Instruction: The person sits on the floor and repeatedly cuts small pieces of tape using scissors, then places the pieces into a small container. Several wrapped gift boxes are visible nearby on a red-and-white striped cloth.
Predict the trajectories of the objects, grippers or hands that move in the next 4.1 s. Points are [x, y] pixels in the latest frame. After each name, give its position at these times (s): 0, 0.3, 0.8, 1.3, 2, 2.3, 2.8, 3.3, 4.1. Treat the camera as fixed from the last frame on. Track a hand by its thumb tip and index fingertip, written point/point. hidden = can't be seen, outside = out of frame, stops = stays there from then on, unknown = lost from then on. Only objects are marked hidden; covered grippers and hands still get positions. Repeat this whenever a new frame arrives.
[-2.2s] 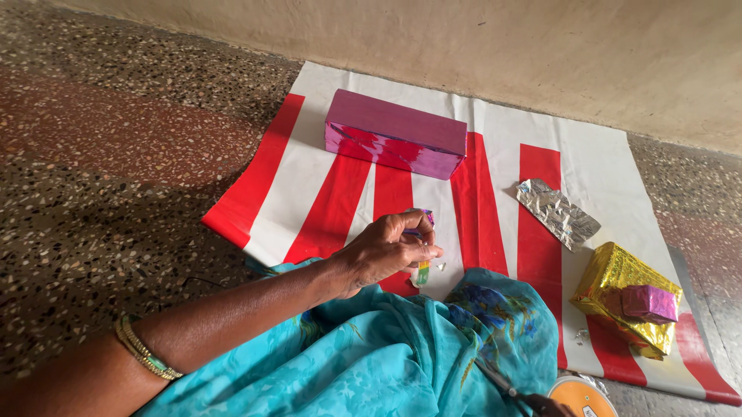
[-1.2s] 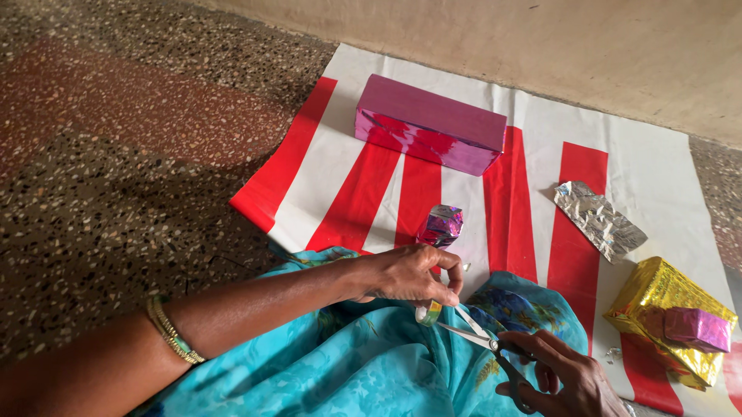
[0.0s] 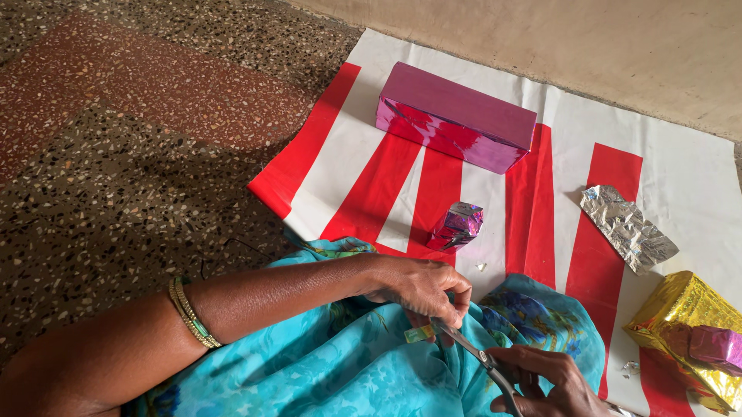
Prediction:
metal scissors with grey handles: [483, 358] [482, 356] [480, 355] [498, 368] [532, 413] stops
small green and yellow tape roll: [420, 334] [421, 332] [417, 328] [420, 320] [433, 311] hidden hidden hidden [437, 315]
left hand: [456, 326]/[453, 321] [455, 324]/[454, 319] [454, 324]/[453, 317] [459, 309]/[451, 307] [476, 307]/[460, 300] [480, 334]/[454, 316] [466, 344]/[446, 318] [465, 344]/[451, 325] [458, 308]/[458, 303]
right hand: [499, 405]/[487, 352] [496, 402]/[485, 351] [495, 401]/[485, 348] [506, 413]/[509, 367] [536, 412]/[541, 384] [489, 356]/[490, 330] [469, 339]/[458, 334] [490, 330]/[475, 336] [556, 355]/[541, 350]

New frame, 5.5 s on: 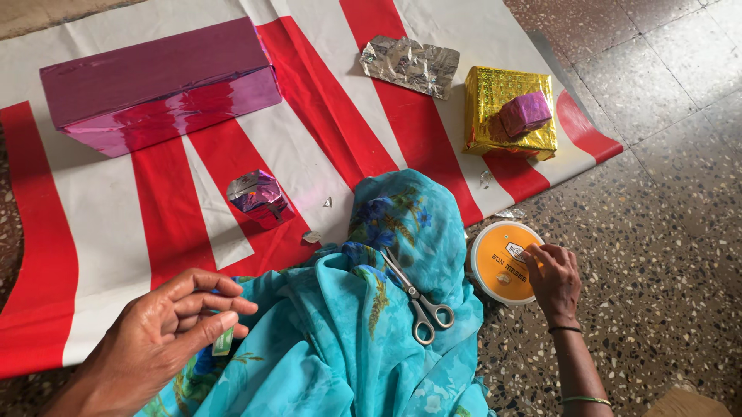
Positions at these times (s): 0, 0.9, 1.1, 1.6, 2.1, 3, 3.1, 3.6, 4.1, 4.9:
small green and yellow tape roll: [223, 338] [231, 346] [227, 352] [232, 355] [234, 365] [240, 350] [239, 350] [231, 379] [218, 376] [201, 363]
left hand: [227, 319]/[231, 293] [242, 322]/[250, 296] [240, 334]/[246, 303] [244, 343]/[248, 300] [248, 351]/[253, 312] [247, 359]/[243, 316] [247, 357]/[242, 315] [248, 347]/[244, 340] [232, 335]/[228, 337] [209, 321]/[211, 320]
right hand: [527, 255]/[533, 248] [444, 237]/[434, 227] [331, 294]/[320, 283] [271, 341]/[258, 321] [269, 338]/[262, 336] [274, 314]/[265, 316] [275, 315]/[266, 319] [266, 329]/[259, 316] [373, 282]/[366, 276] [435, 331]/[441, 304]

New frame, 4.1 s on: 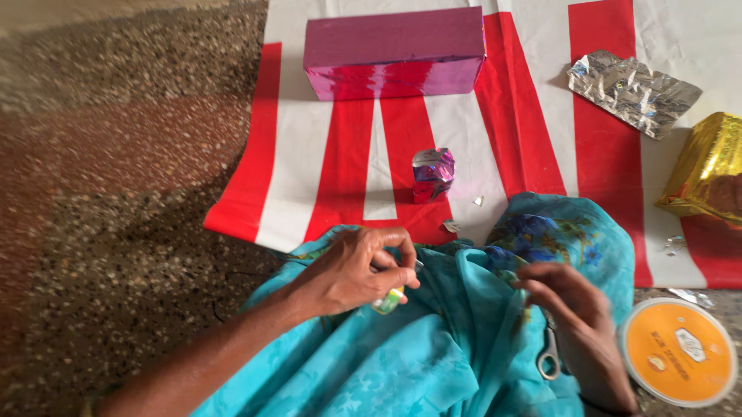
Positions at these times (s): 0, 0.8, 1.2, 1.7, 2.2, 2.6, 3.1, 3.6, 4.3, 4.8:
metal scissors with grey handles: [550, 342] [557, 329] [615, 347] [451, 300] [445, 311] [448, 308] [546, 307] [543, 320] stops
small green and yellow tape roll: [387, 300] [380, 282] [382, 280] [390, 290] [384, 309] [383, 310] [382, 302] [390, 307] [394, 313] [406, 316]
left hand: [409, 272]/[402, 272] [399, 252]/[396, 251] [404, 244]/[401, 246] [409, 262]/[404, 260] [414, 278]/[409, 277] [416, 279]/[407, 278] [416, 261]/[408, 267] [439, 276]/[414, 276] [440, 288]/[417, 281] [417, 313]/[417, 292]
right hand: [532, 286]/[523, 277] [557, 366]/[575, 343] [598, 368]/[601, 328] [463, 347]/[459, 292] [461, 359]/[448, 303] [463, 348]/[450, 304] [544, 355]/[553, 318] [516, 317]/[517, 285] [448, 289]/[445, 280] [491, 274]/[487, 270]

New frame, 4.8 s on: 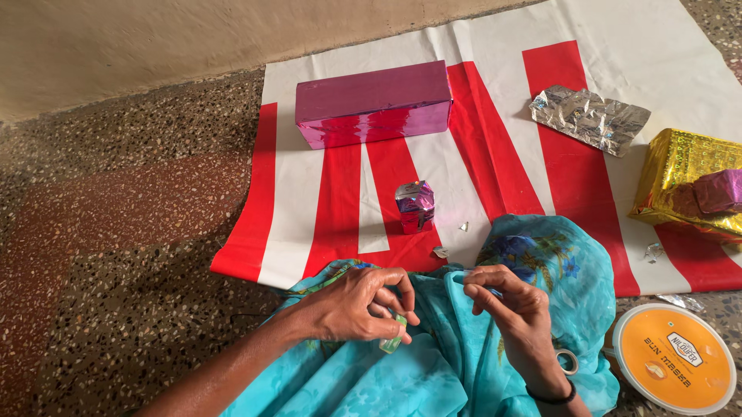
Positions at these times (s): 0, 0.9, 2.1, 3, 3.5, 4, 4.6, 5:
left hand: [402, 331]/[402, 312] [398, 303]/[396, 300] [383, 303]/[383, 294] [382, 310]/[381, 302] [384, 313]/[383, 307] [392, 313]/[385, 307] [393, 316]/[384, 314] [394, 319]/[391, 313]
right hand: [471, 292]/[468, 289] [530, 293]/[524, 285] [702, 354]/[695, 341] [731, 328]/[734, 328] [724, 340]/[721, 330] [732, 360]/[724, 326] outside outside

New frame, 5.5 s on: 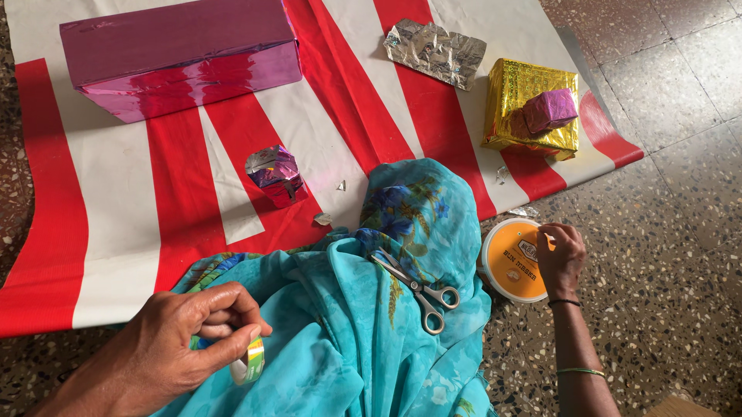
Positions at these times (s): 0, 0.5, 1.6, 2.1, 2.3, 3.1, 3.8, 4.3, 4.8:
right hand: [541, 232]/[542, 227] [542, 240]/[537, 232] [560, 234]/[572, 233] [558, 235]/[562, 227] [560, 234]/[561, 226] [545, 251]/[536, 228] [525, 265]/[524, 228] [555, 262]/[557, 226] [540, 263]/[529, 232]

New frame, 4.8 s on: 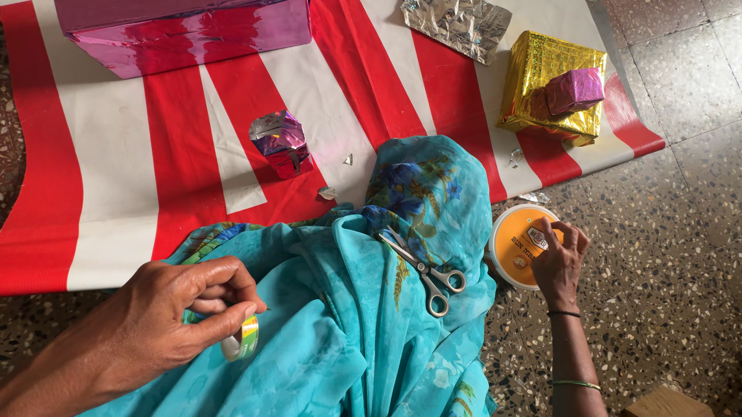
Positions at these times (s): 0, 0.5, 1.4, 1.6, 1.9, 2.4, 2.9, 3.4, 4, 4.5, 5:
small green and yellow tape roll: [241, 337] [236, 339] [234, 339] [233, 336] [237, 331] [207, 274] [223, 248] [222, 244] [219, 248] [219, 248] [220, 254]
left hand: [253, 311]/[247, 311] [250, 313]/[244, 313] [259, 307]/[250, 306] [242, 310]/[233, 314] [246, 306]/[239, 297] [211, 254]/[205, 249] [215, 232]/[212, 228] [209, 224]/[211, 217] [208, 219]/[202, 224] [206, 227]/[198, 228] [204, 225]/[200, 229]
right hand: [552, 253]/[544, 220] [539, 256]/[535, 221] [549, 249]/[560, 223] [565, 236]/[584, 209] [512, 161]/[518, 141] [222, 312]/[183, 266] [226, 274]/[200, 239] [226, 268]/[213, 240] [227, 275]/[212, 247] [222, 278]/[211, 238] [225, 281]/[211, 244]

